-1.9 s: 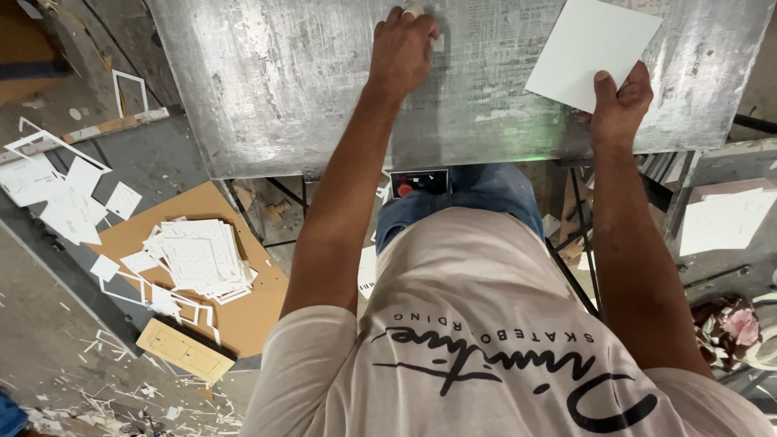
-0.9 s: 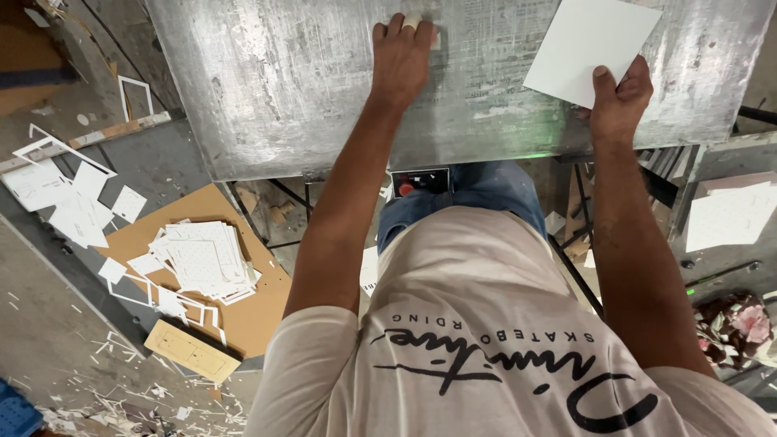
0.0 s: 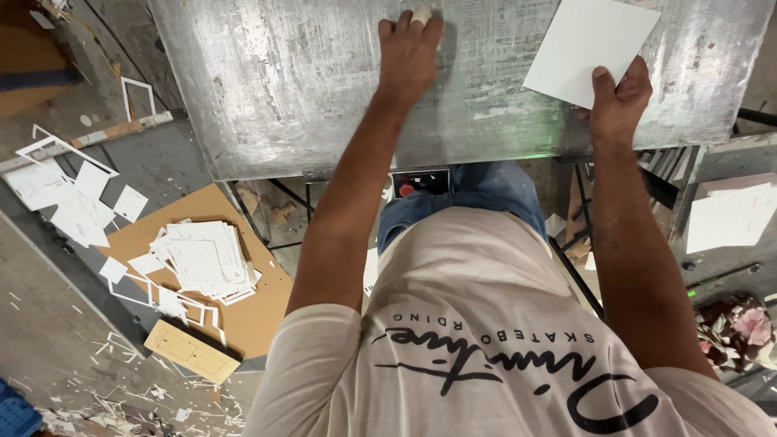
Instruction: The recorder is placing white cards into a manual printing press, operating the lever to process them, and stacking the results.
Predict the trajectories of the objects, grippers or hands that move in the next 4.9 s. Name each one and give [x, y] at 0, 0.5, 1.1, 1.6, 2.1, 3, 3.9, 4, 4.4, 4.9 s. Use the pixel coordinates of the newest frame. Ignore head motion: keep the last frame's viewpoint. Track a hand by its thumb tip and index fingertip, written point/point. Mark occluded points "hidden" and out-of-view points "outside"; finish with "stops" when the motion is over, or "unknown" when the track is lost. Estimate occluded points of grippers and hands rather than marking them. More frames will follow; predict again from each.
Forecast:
left hand: [425, 39]/[434, 26] [434, 43]/[444, 35] [410, 52]/[417, 49] [417, 50]/[413, 44] [441, 46]/[420, 39] [421, 44]/[416, 35] [432, 44]/[420, 40] [429, 44]/[420, 38] [431, 34]/[420, 32] [422, 43]/[412, 41]

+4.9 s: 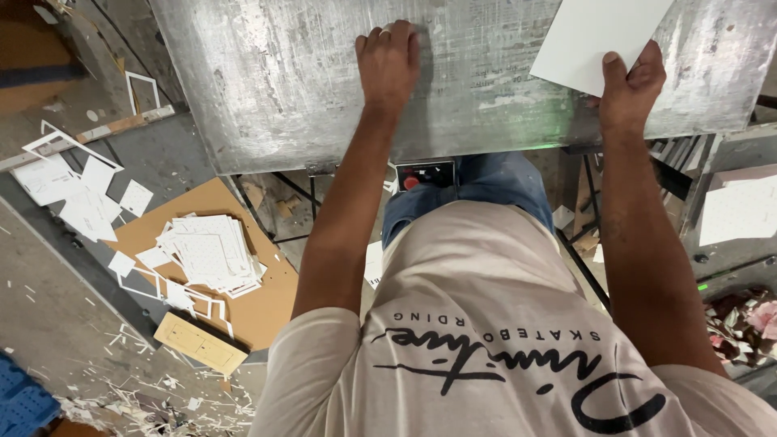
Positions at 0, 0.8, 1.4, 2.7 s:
white card: [601, 39] [606, 35] [611, 24] [616, 10]
left hand: [418, 34]/[408, 33] [421, 42]/[413, 38] [368, 177]/[369, 166] [402, 113]/[408, 103]
right hand: [611, 52]/[620, 39] [615, 49]/[623, 35] [622, 38]/[631, 25] [626, 33]/[634, 18]

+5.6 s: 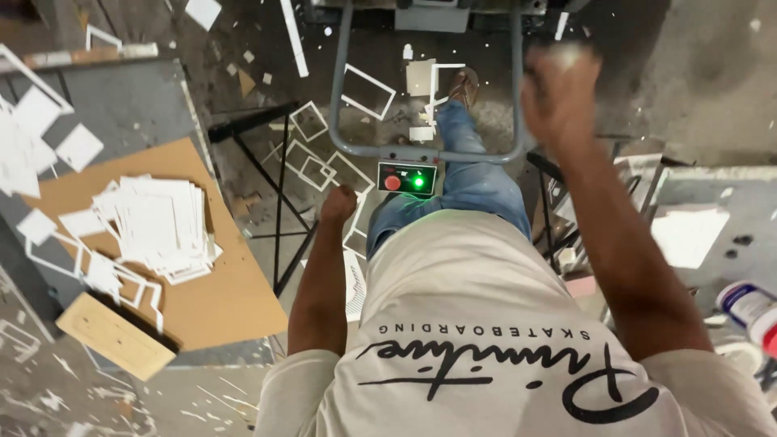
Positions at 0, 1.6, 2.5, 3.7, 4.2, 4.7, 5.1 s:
white card: hidden outside [473, 107] [157, 220] stops
left hand: [352, 190]/[350, 192] [531, 30]/[539, 4] [454, 136]/[469, 113] [356, 193]/[359, 187] [413, 198]/[420, 184] [362, 187]/[361, 188] [335, 190]/[334, 188]
right hand: [535, 84]/[543, 57] outside [620, 50]/[614, 18] unknown

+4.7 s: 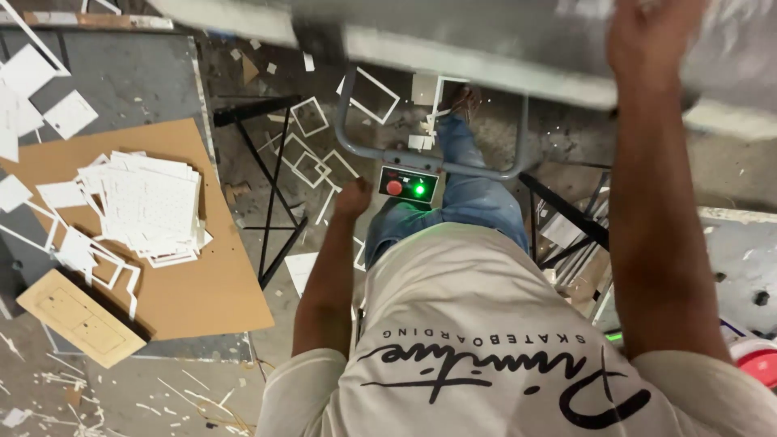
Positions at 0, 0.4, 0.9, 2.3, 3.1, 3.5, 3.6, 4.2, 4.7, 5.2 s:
white card: hidden hidden hidden [463, 121] [149, 209] [155, 202] stops
white card: hidden hidden [686, 290] outside outside outside outside hidden hidden hidden
white card: hidden hidden hidden hidden hidden hidden hidden [669, 283] [661, 296] [620, 217]
left hand: [370, 184]/[369, 185] [342, 184]/[340, 182] [355, 163]/[349, 164] [478, 173]/[480, 110] [176, 192]/[152, 188] [219, 194]/[181, 185] [245, 192]/[211, 175] [352, 200]/[350, 187] [360, 179]/[358, 167] [528, 33]/[564, 5]
right hand: [666, 15]/outside [641, 208]/[703, 202] [642, 284]/[641, 286] [521, 74]/[515, 41] [482, 69]/[499, 17] [553, 15]/outside [638, 26]/outside [623, 284]/[665, 289] [632, 296]/[643, 292] outside

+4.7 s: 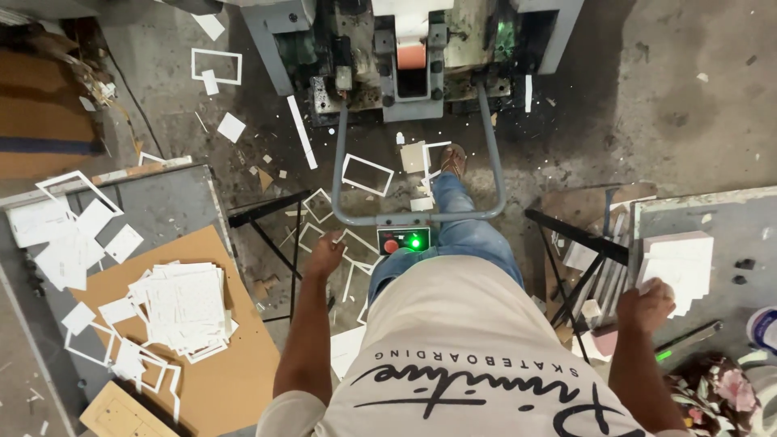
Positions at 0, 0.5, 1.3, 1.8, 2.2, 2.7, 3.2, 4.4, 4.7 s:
white card: hidden hidden [392, 161] [209, 197] [166, 294] [179, 302] stops
white card: [668, 282] [581, 213] [414, 82] [396, 71] [400, 70] hidden hidden [420, 47] [415, 115]
white card: hidden hidden hidden hidden hidden hidden [669, 263] [697, 103] [506, 86]
left hand: [344, 240]/[341, 231] [389, 90]/[402, 66] [405, 199]/[409, 170] [233, 226]/[223, 201] [201, 290]/[178, 291] [273, 261]/[258, 248] [331, 249]/[330, 237] [451, 91]/[443, 48] [450, 164]/[426, 112]
right hand: [639, 289]/[650, 283] outside [430, 113]/[415, 93] [406, 108]/[396, 79] [397, 100]/[405, 58] [550, 100]/[576, 63] [635, 272]/[673, 265] [702, 149]/[701, 134] [520, 121]/[506, 97]

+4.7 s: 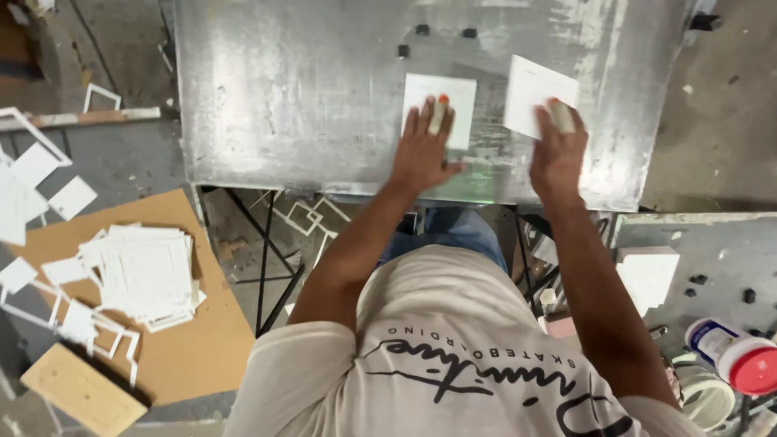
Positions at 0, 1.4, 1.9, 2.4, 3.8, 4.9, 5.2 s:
white card: [438, 112] [148, 259] [145, 262] [145, 262] [145, 262] hidden hidden
white card: [540, 98] hidden hidden hidden [405, 165] [141, 262] [143, 258]
white card: hidden hidden [641, 284] [635, 288] [454, 79] hidden hidden
left hand: [464, 168]/[447, 108] [184, 265]/[139, 257] [248, 238]/[231, 224] [300, 214]/[295, 196] [407, 200]/[409, 164] [172, 265]/[130, 261] [184, 248]/[155, 239]

